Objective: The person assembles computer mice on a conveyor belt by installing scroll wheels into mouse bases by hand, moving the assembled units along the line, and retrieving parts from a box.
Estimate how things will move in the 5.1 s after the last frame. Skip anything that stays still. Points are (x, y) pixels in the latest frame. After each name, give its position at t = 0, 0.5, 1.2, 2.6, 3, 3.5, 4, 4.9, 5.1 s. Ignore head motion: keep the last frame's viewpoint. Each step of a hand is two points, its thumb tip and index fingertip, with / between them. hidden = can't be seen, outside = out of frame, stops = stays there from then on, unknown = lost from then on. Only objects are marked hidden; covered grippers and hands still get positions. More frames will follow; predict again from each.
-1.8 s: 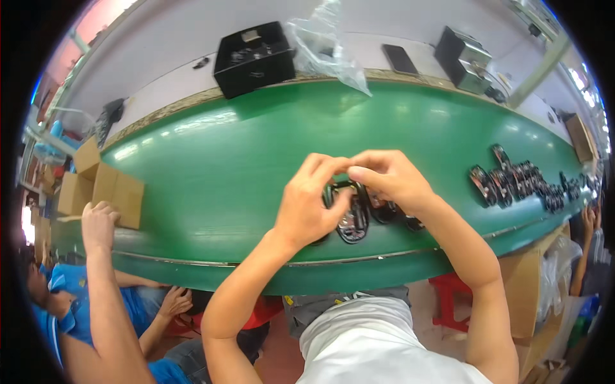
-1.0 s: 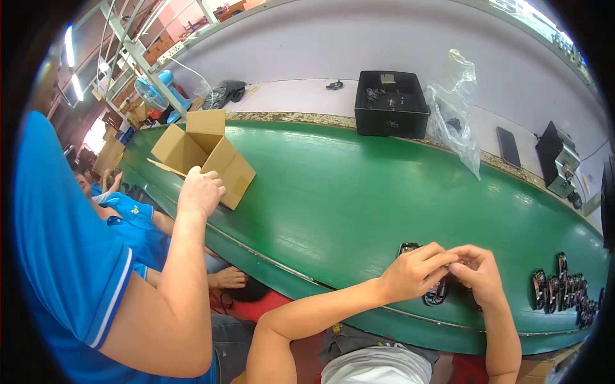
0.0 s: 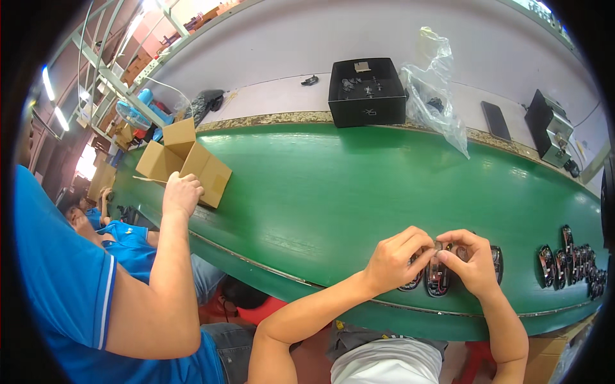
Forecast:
open black mouse base: (438, 272) (438, 272) (438, 272) (438, 272) (438, 272) (440, 243) (439, 240) (455, 263) (462, 257)
open black mouse base: (410, 269) (410, 269) (410, 269) (410, 269) (410, 269) (419, 241) (421, 237) (431, 254) (433, 257)
small scroll wheel: (438, 247) (442, 256) (447, 252) (451, 254) (451, 261) hidden hidden hidden hidden
left hand: (431, 250)/(430, 245) (435, 259)/(432, 256) (439, 258)/(439, 247) (444, 258)/(444, 250) (443, 264)/(445, 256) (427, 245)/(430, 232) (413, 232)/(419, 216) (450, 266)/(454, 241) (465, 286)/(474, 264)
right hand: (439, 255)/(439, 240) (446, 266)/(447, 249) (450, 262)/(453, 244) (454, 264)/(456, 247) (453, 269)/(458, 254) (496, 233)/(500, 222) (491, 261)/(518, 236) (467, 274)/(465, 273) (489, 250)/(476, 250)

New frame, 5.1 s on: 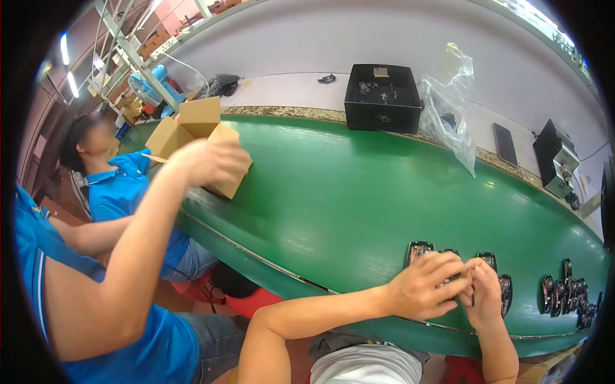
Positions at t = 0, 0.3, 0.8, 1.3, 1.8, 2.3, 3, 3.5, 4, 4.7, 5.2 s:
black plastic parts box: (383, 99) (383, 99) (383, 99) (376, 96) (360, 105) (330, 134) (321, 147) (317, 149) (347, 188) (320, 164) (323, 141)
left hand: (452, 299)/(463, 279) (456, 302)/(461, 294) (449, 301)/(457, 292) (340, 91)/(315, 95) (334, 153)/(321, 132) (301, 215)/(284, 180) (310, 238)/(341, 241) (332, 244)/(362, 227) (343, 307)/(351, 287) (295, 222)/(289, 201) (394, 304)/(402, 305)
right hand: (479, 268)/(467, 266) (473, 279)/(449, 268) (453, 300)/(439, 265) (461, 274)/(448, 273) (442, 259)/(433, 258) (382, 171)/(388, 128) (407, 216)/(409, 171) (429, 216)/(423, 181) (419, 211)/(406, 191) (389, 274)/(414, 219) (442, 322)/(444, 325)

